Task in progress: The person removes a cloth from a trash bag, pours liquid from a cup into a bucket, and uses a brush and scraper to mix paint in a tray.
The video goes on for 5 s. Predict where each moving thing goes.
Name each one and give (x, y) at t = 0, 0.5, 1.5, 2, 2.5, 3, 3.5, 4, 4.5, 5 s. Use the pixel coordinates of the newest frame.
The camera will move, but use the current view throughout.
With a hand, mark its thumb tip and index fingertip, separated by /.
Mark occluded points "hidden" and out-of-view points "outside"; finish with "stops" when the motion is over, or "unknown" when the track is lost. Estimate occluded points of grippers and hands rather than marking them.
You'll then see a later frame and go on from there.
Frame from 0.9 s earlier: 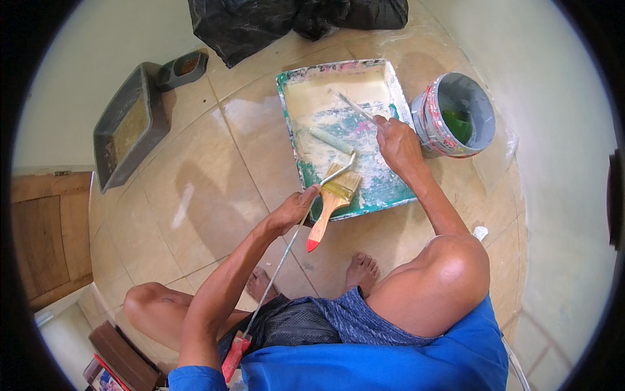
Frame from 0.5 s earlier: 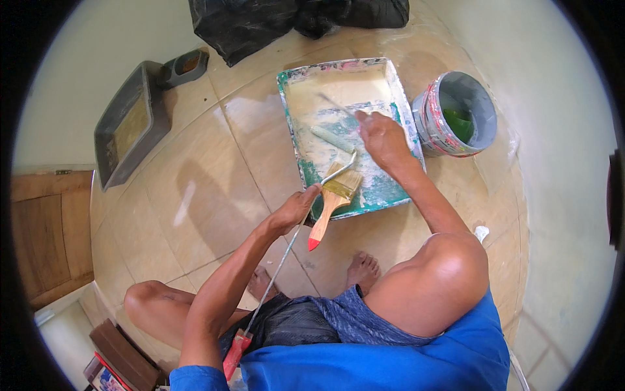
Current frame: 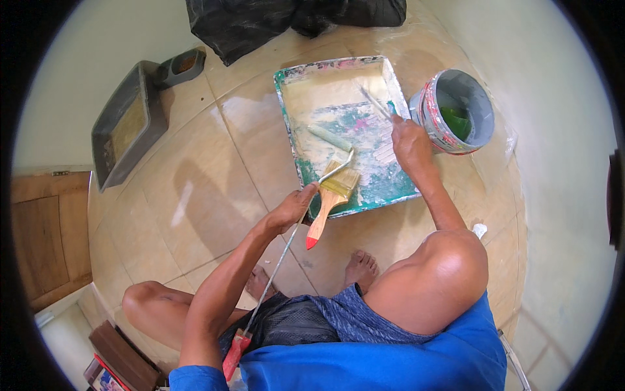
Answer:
paint-covered metal scraper: (378, 105) (360, 111) (392, 105) (358, 110) (344, 110) (330, 106) (340, 106) (366, 106) (382, 99) (372, 108)
right hand: (396, 127)/(393, 121) (388, 126)/(385, 119) (405, 124)/(404, 118) (380, 131)/(377, 121) (373, 126)/(368, 116) (356, 123)/(353, 116) (360, 122)/(358, 114) (386, 121)/(385, 112) (396, 120)/(395, 116) (390, 122)/(388, 115)

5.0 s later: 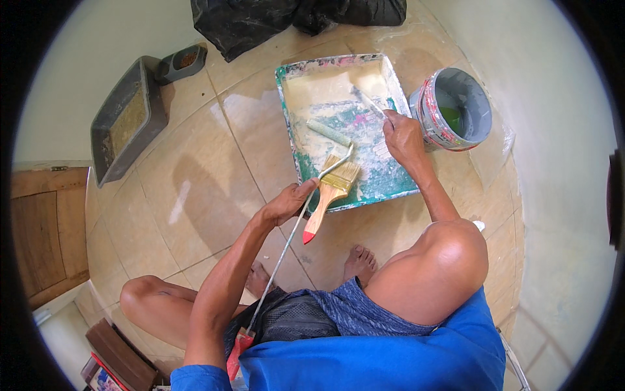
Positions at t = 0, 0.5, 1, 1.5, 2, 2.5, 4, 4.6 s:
paint-covered metal scraper: (372, 105) (391, 97) (352, 104) (355, 96) (328, 103) (353, 98) (391, 102) (396, 104)
left hand: (317, 179)/(319, 195) (317, 180)/(319, 194) (315, 179)/(319, 192) (315, 179)/(318, 193) (316, 180)/(319, 193) (319, 177)/(321, 191) (316, 181)/(319, 195) (316, 176)/(312, 162)
right hand: (391, 118)/(388, 112) (407, 116)/(406, 112) (373, 125)/(371, 118) (375, 118)/(372, 108) (355, 116)/(352, 108) (375, 114)/(374, 109) (401, 125)/(400, 122) (409, 127)/(408, 123)

